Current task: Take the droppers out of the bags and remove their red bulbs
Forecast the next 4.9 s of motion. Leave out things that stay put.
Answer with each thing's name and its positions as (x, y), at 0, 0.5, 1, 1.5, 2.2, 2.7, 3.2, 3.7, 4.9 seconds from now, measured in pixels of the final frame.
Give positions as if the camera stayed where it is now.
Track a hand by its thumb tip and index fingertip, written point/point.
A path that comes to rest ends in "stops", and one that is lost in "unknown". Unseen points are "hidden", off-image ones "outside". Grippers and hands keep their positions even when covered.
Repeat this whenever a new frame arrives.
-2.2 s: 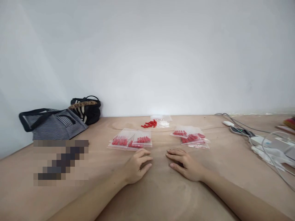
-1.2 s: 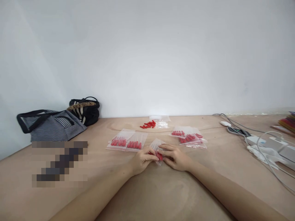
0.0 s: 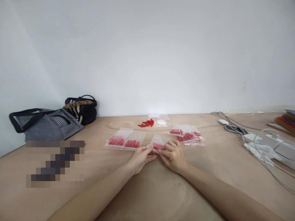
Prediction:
clear zip bag of droppers: (158, 144) (158, 143) (158, 143) (158, 144) (156, 156) (160, 159) (165, 155) (169, 154) (170, 150)
dropper with red bulb: hidden hidden hidden hidden hidden hidden (147, 146) (149, 140) (148, 140)
left hand: (155, 146)/(156, 151) (157, 147)/(156, 152) (159, 151)/(155, 154) (154, 154)/(152, 157) (146, 153)/(150, 153) (153, 156)/(153, 154) (142, 146)/(143, 147) (147, 144)/(147, 145) (144, 142)/(142, 144)
right hand: (159, 152)/(157, 153) (155, 154)/(154, 153) (158, 151)/(158, 156) (162, 144)/(161, 149) (170, 150)/(164, 140) (168, 149)/(168, 152) (177, 146)/(177, 150) (179, 147)/(179, 150) (182, 144)/(182, 147)

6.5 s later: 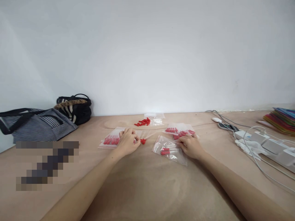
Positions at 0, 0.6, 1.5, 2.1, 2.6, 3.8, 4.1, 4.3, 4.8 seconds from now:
clear zip bag of droppers: (169, 150) (167, 153) (163, 155) (166, 158) (165, 157) (189, 128) (201, 127) (203, 132) (210, 138)
dropper with red bulb: (142, 141) (147, 141) (155, 140) stops
pair of red-bulb droppers: hidden hidden (156, 160) (154, 159) (154, 156) (136, 137) (137, 138) (141, 142) (141, 142)
left hand: (139, 140)/(137, 144) (150, 142)/(150, 143) (156, 159)/(154, 160) (152, 165)/(153, 163) (154, 162)/(157, 154) (137, 139)/(137, 139) (140, 139)/(139, 140) (141, 139)/(141, 141) (138, 139)/(140, 142)
right hand: (178, 142)/(177, 144) (175, 145)/(175, 147) (168, 144)/(169, 147) (166, 145)/(168, 149) (167, 143)/(169, 147) (197, 127)/(199, 129) (209, 130)/(211, 130) (209, 134)/(211, 134) (193, 131)/(193, 130)

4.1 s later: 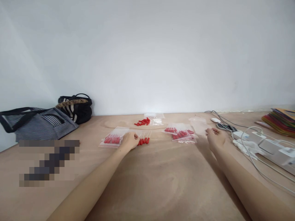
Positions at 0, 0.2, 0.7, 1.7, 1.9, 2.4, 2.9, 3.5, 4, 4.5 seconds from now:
clear zip bag of droppers: (199, 127) (201, 132) (208, 138) (204, 135) (204, 135) (201, 133) (156, 127) (135, 133) stops
clear zip bag of droppers: (133, 132) (133, 132) (133, 132) (134, 139) (135, 138) (138, 134) (122, 134) (153, 159) (155, 164) (154, 163)
dropper with red bulb: (148, 139) (148, 139) (148, 139) (158, 138) stops
left hand: (139, 138)/(138, 140) (141, 139)/(140, 141) (138, 138)/(139, 141) (134, 147)/(136, 148) (134, 145)/(136, 147) (133, 139)/(134, 142) (111, 135)/(114, 135) (139, 167)/(144, 167) (141, 157)/(144, 156) (150, 161)/(143, 150)
right hand: (207, 130)/(209, 130) (208, 134)/(210, 134) (192, 130)/(192, 130) (161, 140)/(159, 140) (162, 135)/(161, 136) (204, 130)/(205, 130) (159, 127)/(158, 127) (160, 151)/(160, 134) (169, 170)/(165, 167) (160, 163)/(158, 162)

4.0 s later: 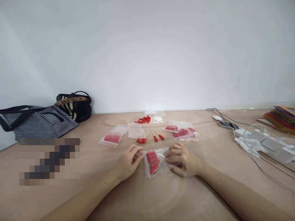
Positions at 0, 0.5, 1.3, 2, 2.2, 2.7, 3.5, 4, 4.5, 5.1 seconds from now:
clear zip bag of droppers: (157, 162) (155, 161) (162, 169) (155, 168) (157, 169) (130, 170) (135, 158) (136, 156) (142, 159) (144, 156)
left hand: (142, 155)/(145, 154) (151, 159)/(144, 148) (154, 162)/(149, 149) (146, 162)/(150, 162) (142, 167)/(149, 168) (136, 185)/(132, 194) (153, 156)/(148, 163) (148, 153)/(147, 162) (138, 165)/(143, 151) (144, 160)/(146, 151)
right hand: (170, 168)/(166, 164) (161, 161)/(159, 160) (154, 157)/(150, 160) (160, 186)/(151, 154) (167, 178)/(157, 156) (159, 154)/(159, 154) (153, 153)/(154, 162) (155, 157)/(156, 163) (151, 159)/(150, 159) (148, 162)/(153, 158)

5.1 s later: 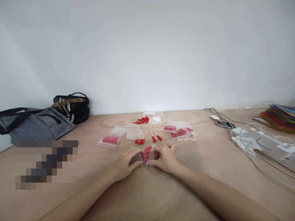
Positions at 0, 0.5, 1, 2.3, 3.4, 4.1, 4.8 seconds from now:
clear zip bag of droppers: (134, 132) (134, 132) (134, 132) (134, 132) (136, 129) (141, 129) (141, 129)
dropper with red bulb: (143, 139) (143, 139) (143, 139) (143, 139) (143, 139) (149, 139) (152, 138)
pair of red-bulb droppers: (138, 141) (138, 141) (138, 141) (138, 141) (139, 141) (145, 138) (149, 140)
small bunch of red-bulb droppers: hidden (152, 157) (157, 156) (165, 156) (165, 136) (162, 140) (161, 138)
left hand: (142, 161)/(145, 152) (142, 162)/(145, 152) (142, 162)/(145, 153) (139, 161)/(142, 153) (139, 142)/(137, 142) (151, 139)/(151, 136) (149, 145)/(150, 137)
right hand: (147, 163)/(152, 159) (148, 166)/(153, 159) (152, 167)/(155, 159) (165, 162)/(164, 159) (163, 134)/(164, 137) (159, 139)/(160, 139) (155, 143)/(162, 134)

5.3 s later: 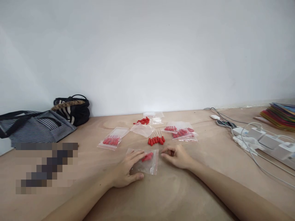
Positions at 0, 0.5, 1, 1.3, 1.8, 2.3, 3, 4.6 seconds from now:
clear zip bag of droppers: (144, 161) (143, 161) (143, 161) (144, 160) (144, 162) (143, 163) (146, 163) (138, 125)
pair of red-bulb droppers: (146, 158) (147, 159) (147, 162) (148, 163) (150, 167) (154, 167) (167, 164) (163, 138)
left hand: (144, 177)/(148, 154) (143, 171)/(146, 154) (143, 170)/(146, 153) (142, 170)/(145, 154) (143, 171)/(147, 156) (144, 173)/(148, 156) (144, 173)/(148, 157) (140, 131)/(132, 125)
right hand: (162, 154)/(161, 154) (153, 163)/(152, 155) (151, 166)/(148, 158) (150, 167)/(151, 157) (153, 165)/(153, 162) (151, 174)/(153, 168) (170, 169)/(170, 168) (165, 141)/(164, 142)

